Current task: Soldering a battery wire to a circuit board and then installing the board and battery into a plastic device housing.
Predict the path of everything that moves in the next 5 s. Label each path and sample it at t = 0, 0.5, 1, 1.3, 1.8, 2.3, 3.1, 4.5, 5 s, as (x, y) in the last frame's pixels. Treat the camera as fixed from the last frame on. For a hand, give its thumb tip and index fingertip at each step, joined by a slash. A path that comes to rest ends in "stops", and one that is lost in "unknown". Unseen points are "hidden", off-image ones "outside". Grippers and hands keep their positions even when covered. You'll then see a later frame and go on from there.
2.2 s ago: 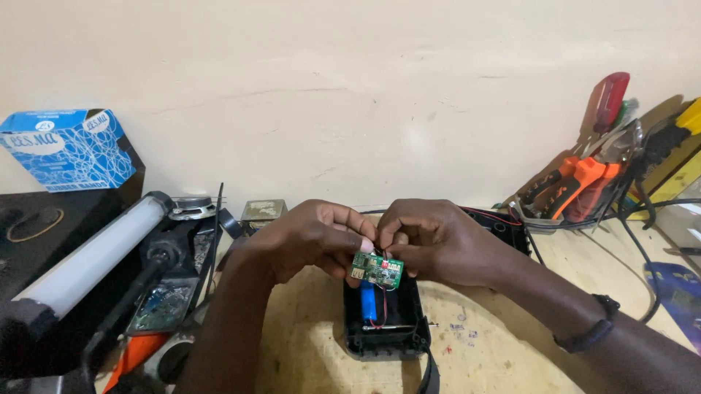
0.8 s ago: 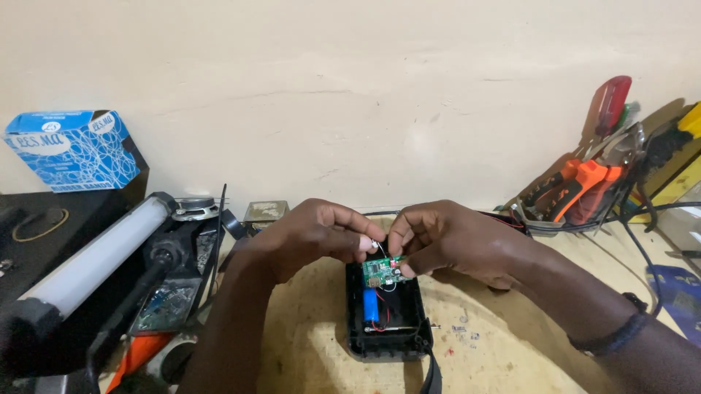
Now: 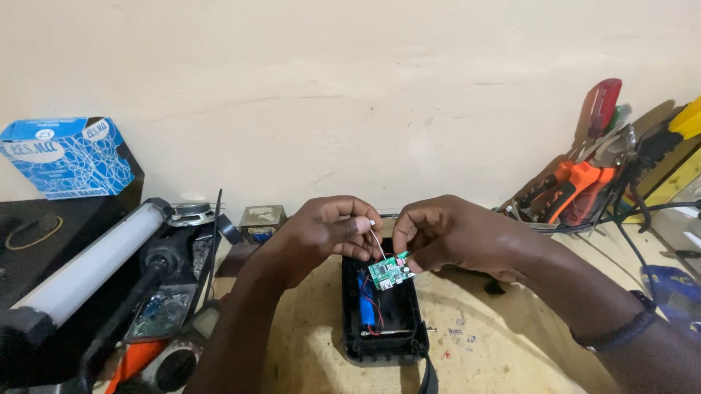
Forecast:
green circuit board: (391, 271) (392, 269) (389, 265) (393, 269) (397, 258) (388, 261) stops
thin white wire: (378, 243) (375, 248) (380, 249) (376, 247) (367, 265) (362, 275) (363, 279) (363, 280) (370, 287)
left hand: (369, 222)/(384, 226) (365, 232)/(376, 225) (376, 233)/(379, 238) (371, 227)/(375, 232) (364, 229)/(369, 236) (376, 245)/(378, 245) (385, 249)/(383, 245) (382, 259)/(385, 254) (382, 263)/(384, 257)
right hand: (412, 273)/(401, 259) (412, 263)/(399, 257) (410, 260)/(399, 255) (415, 265)/(403, 263) (423, 254)/(409, 250) (411, 263)/(403, 254) (404, 264)/(395, 258) stops

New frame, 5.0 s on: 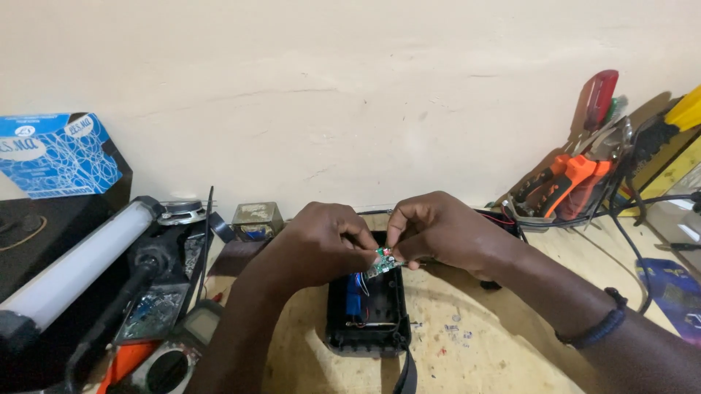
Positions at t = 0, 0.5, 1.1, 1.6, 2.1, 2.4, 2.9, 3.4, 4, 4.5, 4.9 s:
left hand: (376, 260)/(378, 254) (384, 260)/(379, 261) (384, 260)/(362, 267) (383, 259)/(360, 267) (378, 256)/(370, 263) (372, 254)/(364, 265) (380, 259)/(365, 264) (364, 230)/(370, 235) (366, 246)/(375, 243) (368, 241)/(376, 240) (370, 241)/(377, 239)

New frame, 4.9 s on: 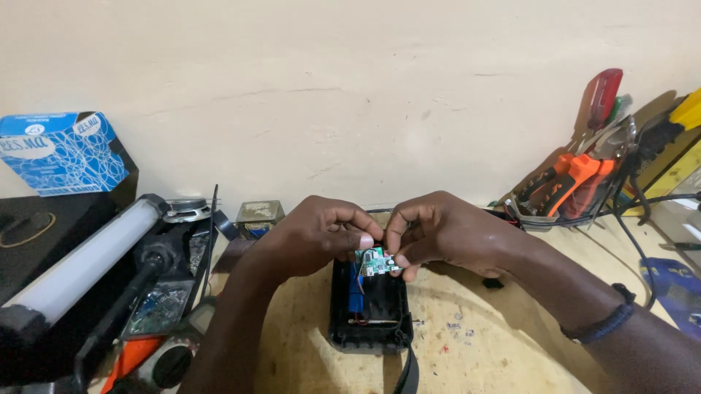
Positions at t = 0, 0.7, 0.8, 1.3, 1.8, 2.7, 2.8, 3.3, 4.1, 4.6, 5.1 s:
green circuit board: (375, 262) (373, 262) (374, 262) (373, 263) (381, 262) (378, 245) (382, 246) (384, 264) (377, 261) (372, 258) (368, 239)
left hand: (373, 240)/(380, 238) (371, 241)/(380, 237) (370, 241)/(379, 238) (372, 241)/(378, 238) (377, 256)/(382, 236) (370, 249)/(381, 226) (376, 250)/(387, 229) (380, 253)/(384, 237) (380, 261)/(376, 242) (378, 244)/(389, 234) (360, 226)/(379, 215)
right hand: (394, 268)/(389, 256) (390, 273)/(388, 259) (389, 272)/(387, 259) (390, 273)/(387, 260) (392, 260)/(387, 251) (451, 195)/(440, 193) (440, 196)/(431, 191) (261, 193)/(265, 190) (207, 201)/(214, 199) (314, 165)/(324, 167) (424, 208)/(429, 204)

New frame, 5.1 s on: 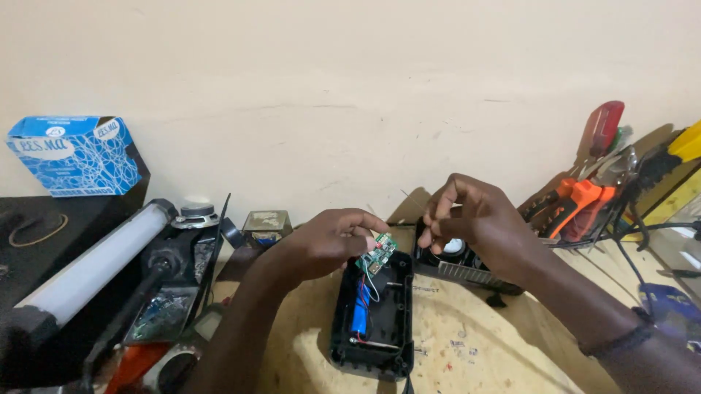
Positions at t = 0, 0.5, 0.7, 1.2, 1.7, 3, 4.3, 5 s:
thin metal pin: (410, 227) (406, 226) (403, 242) (400, 249) (398, 252) (397, 254) stops
left hand: (370, 240)/(387, 230) (371, 241)/(388, 228) (375, 240)/(391, 227) (376, 252)/(392, 233) (377, 255)/(391, 235) (377, 259)/(393, 237) (381, 262)/(393, 232) (380, 265)/(396, 232)
right hand: (433, 225)/(438, 221) (438, 226)/(418, 228) (423, 246)/(406, 242) (415, 252)/(403, 253) (412, 253)/(400, 254) (412, 253)/(400, 262) (416, 260)/(399, 257) (419, 257)/(400, 259)

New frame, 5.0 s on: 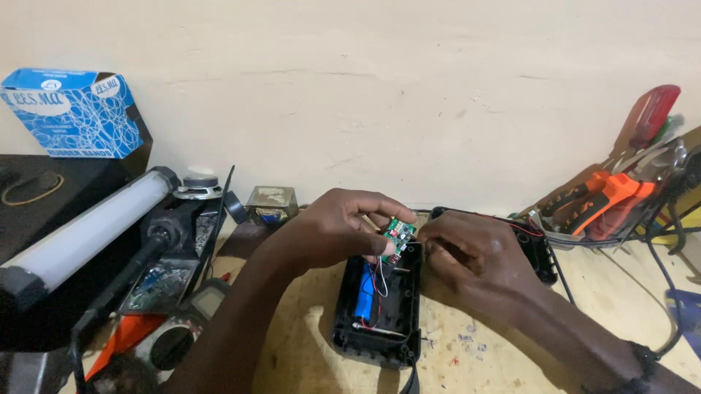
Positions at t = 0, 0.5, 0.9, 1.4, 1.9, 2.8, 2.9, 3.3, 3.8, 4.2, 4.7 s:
thin metal pin: (414, 243) (414, 244) (414, 244) (415, 245) (421, 244) (427, 246) (428, 239) (447, 275) (464, 330) stops
left hand: (394, 249)/(412, 216) (393, 249)/(413, 217) (392, 251)/(412, 217) (393, 253)/(414, 219) (392, 251)/(412, 210) (394, 255)/(412, 223) (395, 254)/(414, 220) (392, 241)/(414, 224) (387, 239)/(410, 222) (398, 229)/(410, 219) (378, 182)/(391, 206)
right hand: (436, 243)/(415, 244) (439, 241)/(413, 243) (435, 243)/(415, 245) (435, 245)/(416, 250) (439, 240)/(420, 242) (445, 241)/(433, 244) (447, 238)/(434, 237) (462, 263)/(452, 283) (458, 308)/(464, 325) (455, 270)/(445, 281) (354, 182)/(343, 189)

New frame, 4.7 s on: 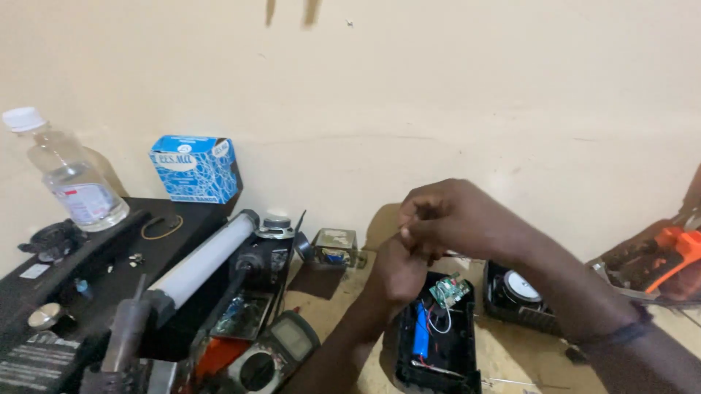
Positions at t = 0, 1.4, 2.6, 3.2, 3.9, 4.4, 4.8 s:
roll of black electrical tape: (303, 247) (337, 222) (478, 248) (474, 251) (463, 253) stops
left hand: (430, 228)/(442, 250) (427, 228)/(433, 234) (462, 254)/(463, 243) (467, 246)/(462, 242) (458, 270)/(451, 274) (457, 244)/(460, 234) (457, 249)/(452, 253)
right hand: (414, 230)/(404, 235) (336, 212)/(351, 217) (491, 253)/(479, 236) (477, 255)/(470, 236) (470, 268)/(468, 260) (471, 260)/(471, 250) (470, 266)/(469, 257)

